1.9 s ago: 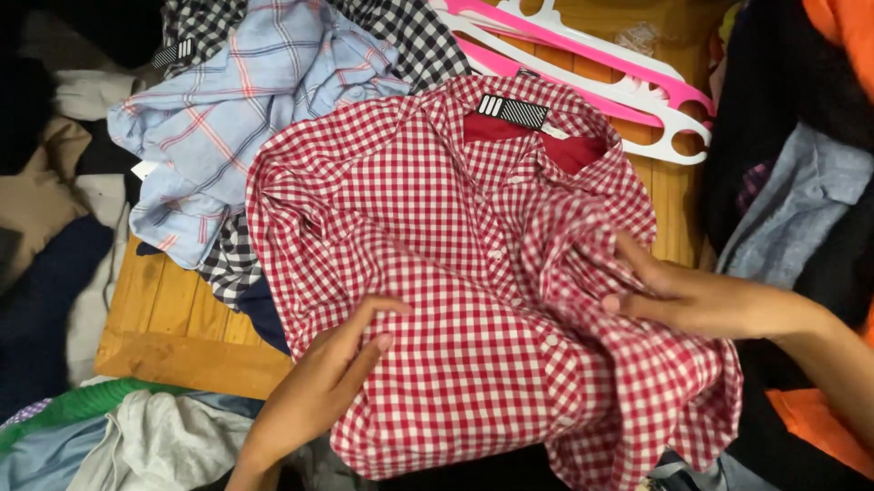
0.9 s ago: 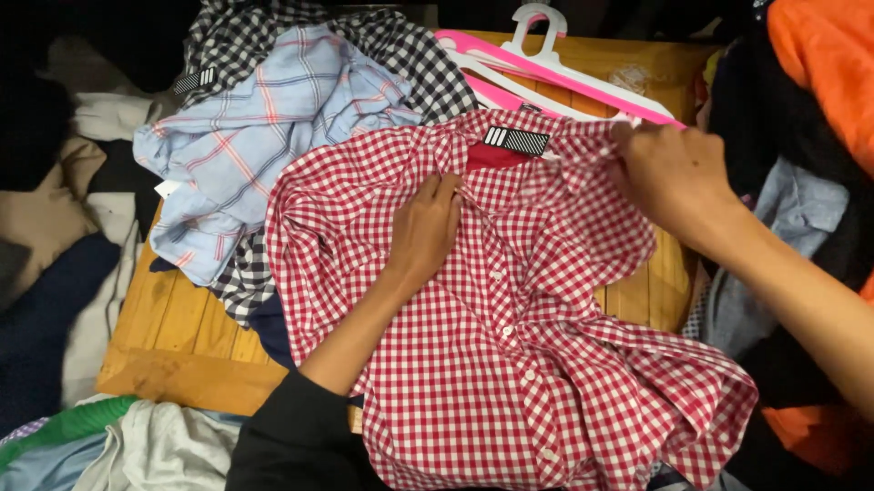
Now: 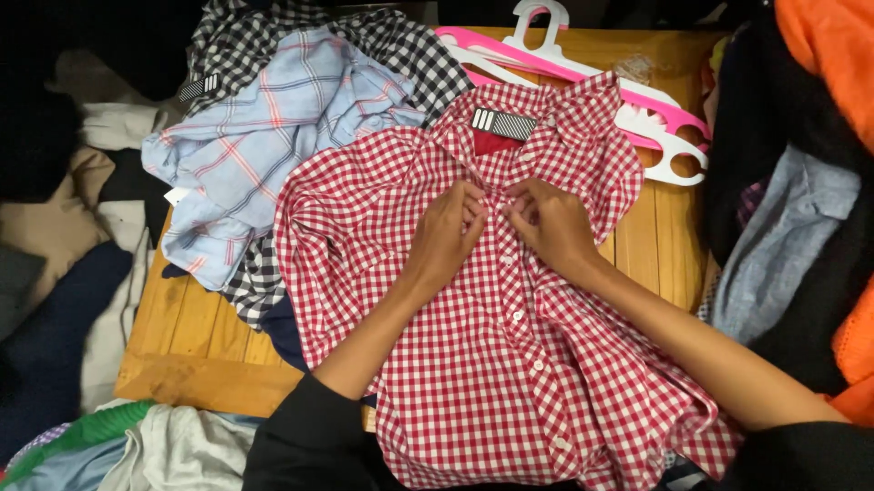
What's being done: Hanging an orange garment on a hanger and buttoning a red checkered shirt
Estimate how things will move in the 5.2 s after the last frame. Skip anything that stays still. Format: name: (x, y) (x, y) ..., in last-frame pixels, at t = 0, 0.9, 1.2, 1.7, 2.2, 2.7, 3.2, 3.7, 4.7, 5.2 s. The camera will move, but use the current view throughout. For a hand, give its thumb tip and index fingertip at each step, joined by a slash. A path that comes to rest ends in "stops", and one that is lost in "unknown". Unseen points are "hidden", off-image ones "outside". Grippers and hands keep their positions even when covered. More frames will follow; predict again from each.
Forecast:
red checkered shirt: (492, 300) (489, 274) (489, 271) (491, 274) (491, 272) stops
left hand: (485, 219)/(481, 201) (496, 217)/(491, 218) (493, 214)/(486, 217) (494, 215)/(493, 213) (498, 206)/(508, 175) (465, 189)/(465, 184) (497, 219)/(498, 209) (489, 230)/(486, 227) stops
right hand: (511, 213)/(510, 200) (508, 215)/(504, 210) (507, 214)/(504, 212) (507, 210)/(504, 207) (505, 215)/(503, 210) (515, 262)/(522, 265) (523, 213)/(518, 209) (503, 220)/(501, 206) (502, 229)/(498, 227) (502, 223)/(496, 227)

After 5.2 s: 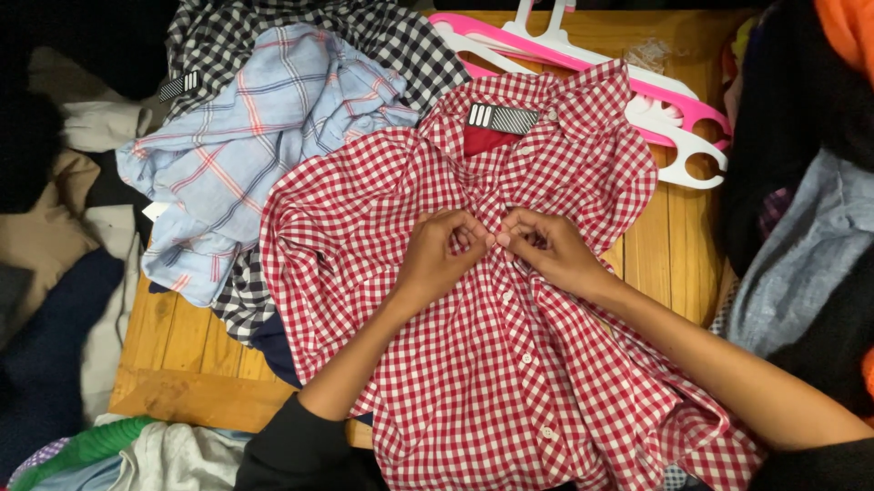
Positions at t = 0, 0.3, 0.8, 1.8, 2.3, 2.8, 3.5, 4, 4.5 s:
left hand: (489, 246)/(486, 245) (488, 240)/(490, 236) (486, 247)/(492, 237) (487, 241)/(469, 241) (489, 244)/(487, 237) (488, 242)/(479, 248) (480, 243)/(477, 264) (472, 231)/(477, 250) (446, 202)/(438, 198)
right hand: (501, 237)/(495, 241) (503, 239)/(497, 242) (500, 247)/(497, 247) (506, 234)/(516, 218) (495, 244)/(505, 235) (498, 246)/(514, 247) (495, 252)/(508, 253) (493, 249)/(507, 254) (540, 182)/(540, 156)

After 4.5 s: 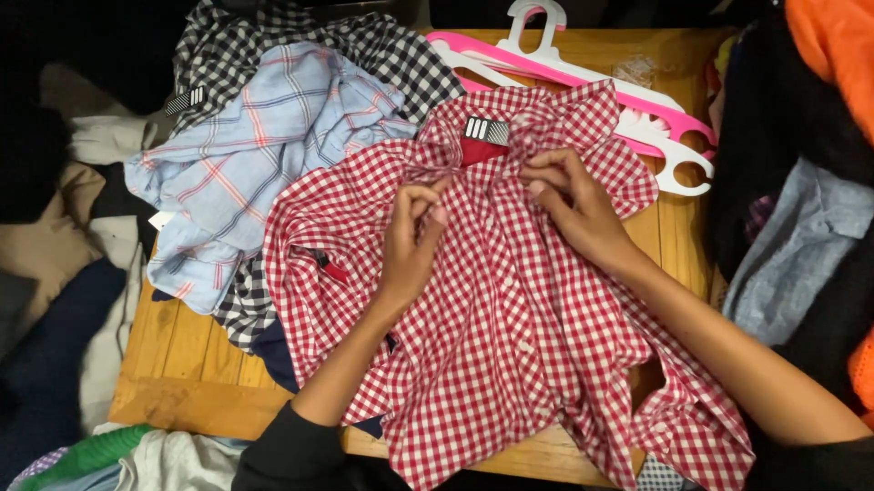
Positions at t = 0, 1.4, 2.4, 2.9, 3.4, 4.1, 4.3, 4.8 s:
left hand: (444, 208)/(436, 204) (483, 251)/(479, 252) (480, 255)/(474, 257) (488, 251)/(493, 221) (460, 221)/(453, 215) (488, 262)/(478, 262) stops
right hand: (534, 188)/(534, 164) (499, 244)/(496, 243) (496, 248)/(495, 245) (502, 249)/(496, 243) (509, 275)/(507, 271) (500, 252)/(499, 252) (504, 255)/(502, 257) (502, 259)/(500, 262)

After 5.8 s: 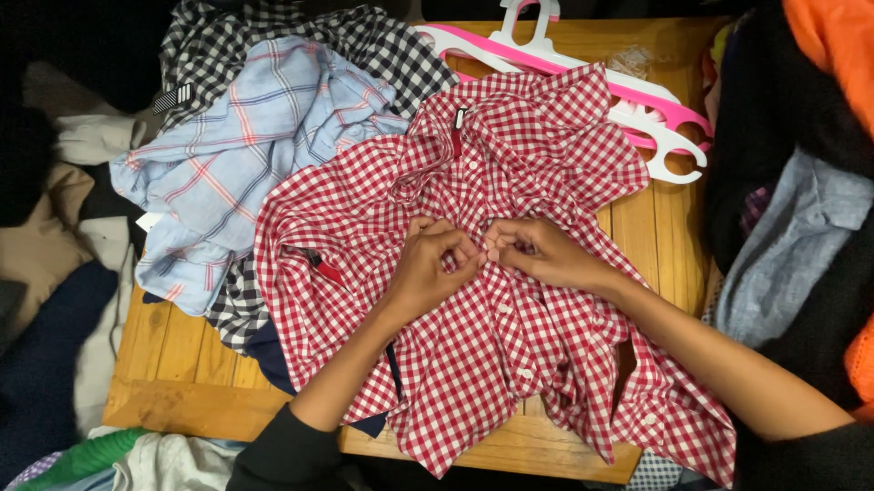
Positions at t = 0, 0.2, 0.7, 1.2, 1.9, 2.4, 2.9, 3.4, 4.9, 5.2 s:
red checkered shirt: (489, 276) (490, 276) (490, 278) (490, 277) (478, 262) (488, 257) (489, 271) stops
left hand: (476, 264)/(472, 263) (477, 267)/(475, 266) (487, 260)/(480, 244) (475, 263)/(473, 247) (412, 204)/(406, 207) (476, 261)/(465, 228) (479, 265)/(476, 261) (479, 262)/(474, 257) (479, 254)/(478, 243) (480, 256)/(483, 235)
right hand: (498, 255)/(491, 265) (496, 253)/(490, 263) (502, 259)/(487, 262) (500, 258)/(487, 263) (506, 301)/(495, 283) (524, 272)/(503, 225) (497, 259)/(492, 247) (495, 262)/(489, 256) (491, 252)/(482, 252) (489, 256)/(481, 255)

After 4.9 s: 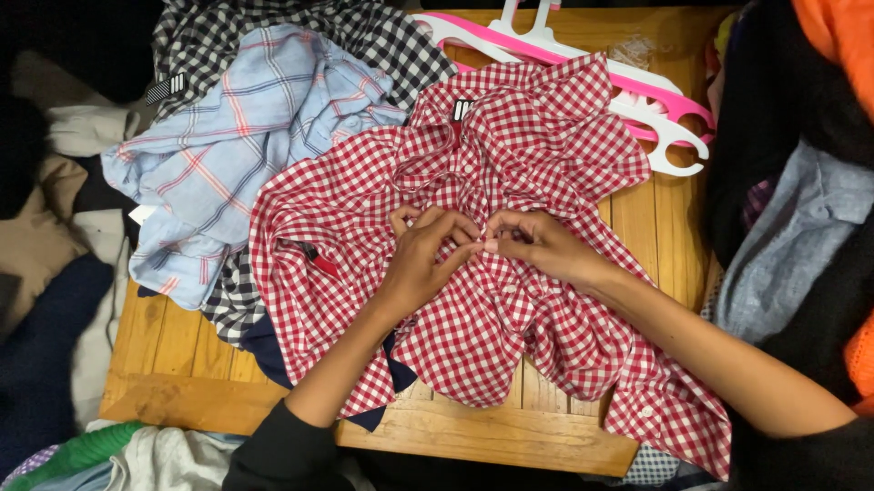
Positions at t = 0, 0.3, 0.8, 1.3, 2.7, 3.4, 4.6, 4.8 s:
red checkered shirt: (485, 267) (485, 268) (476, 246) (485, 234) (480, 229) stops
left hand: (477, 248)/(477, 237) (478, 250)/(482, 229) (413, 196)/(409, 194) (467, 236)/(432, 161) (479, 265)/(486, 262) (482, 274)/(483, 266) (485, 265)/(479, 259) (485, 267)/(486, 248)
right hand: (489, 246)/(480, 246) (487, 250)/(479, 249) (512, 287)/(490, 250) (550, 182)/(520, 181) (507, 270)/(514, 273) (504, 262)/(497, 264) (496, 263)/(485, 269) (494, 265)/(485, 272)

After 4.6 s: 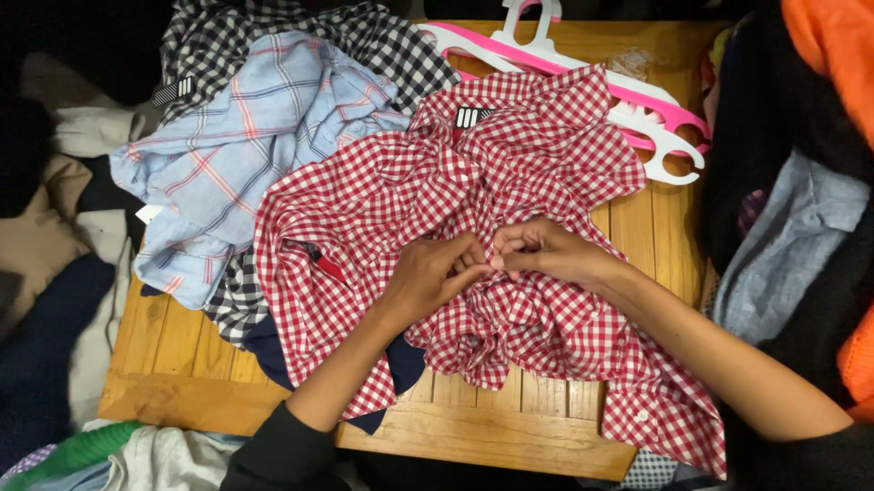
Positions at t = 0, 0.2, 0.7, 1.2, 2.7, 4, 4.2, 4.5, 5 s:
red checkered shirt: (485, 229) (485, 228) (487, 222) (470, 247) (494, 309) (504, 322) (492, 314) (496, 311) (497, 318)
white plastic hanger: (621, 116) (621, 116) (621, 116) (621, 116) (621, 116) (621, 116) (621, 116) (545, 137) (588, 33)
left hand: (486, 267)/(480, 261) (486, 268)/(487, 250) (475, 264)/(487, 237) (405, 227)/(408, 229) (467, 404)/(492, 399) (437, 168)/(427, 168) (400, 155)/(387, 162) (424, 177)/(398, 176) (414, 182)/(394, 183)
right hand: (497, 265)/(486, 271) (495, 267)/(486, 274) (497, 274)/(483, 269) (503, 274)/(485, 255) (700, 255)/(672, 246) (591, 182)/(566, 183) (592, 149)/(584, 139) (582, 167)/(564, 136) (611, 115)/(629, 64)

